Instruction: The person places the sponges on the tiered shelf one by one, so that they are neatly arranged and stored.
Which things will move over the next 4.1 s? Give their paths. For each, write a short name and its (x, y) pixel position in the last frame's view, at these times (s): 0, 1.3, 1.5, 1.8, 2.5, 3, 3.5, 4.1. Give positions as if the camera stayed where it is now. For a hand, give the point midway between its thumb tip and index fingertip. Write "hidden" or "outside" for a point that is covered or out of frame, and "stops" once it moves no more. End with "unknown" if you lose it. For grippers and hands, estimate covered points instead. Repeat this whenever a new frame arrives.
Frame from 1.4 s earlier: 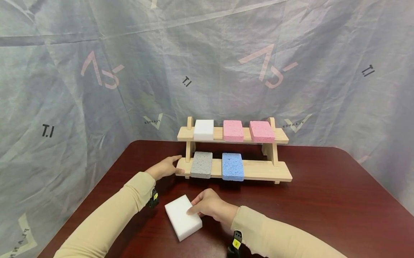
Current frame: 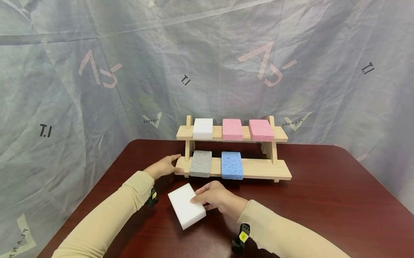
white rectangular sponge: (187, 206) (211, 171) (214, 169) (219, 167) (231, 165) (242, 162) (253, 161) (263, 161)
right hand: (201, 198) (226, 166) (229, 165) (234, 163) (246, 161) (256, 158) (265, 159) (276, 160)

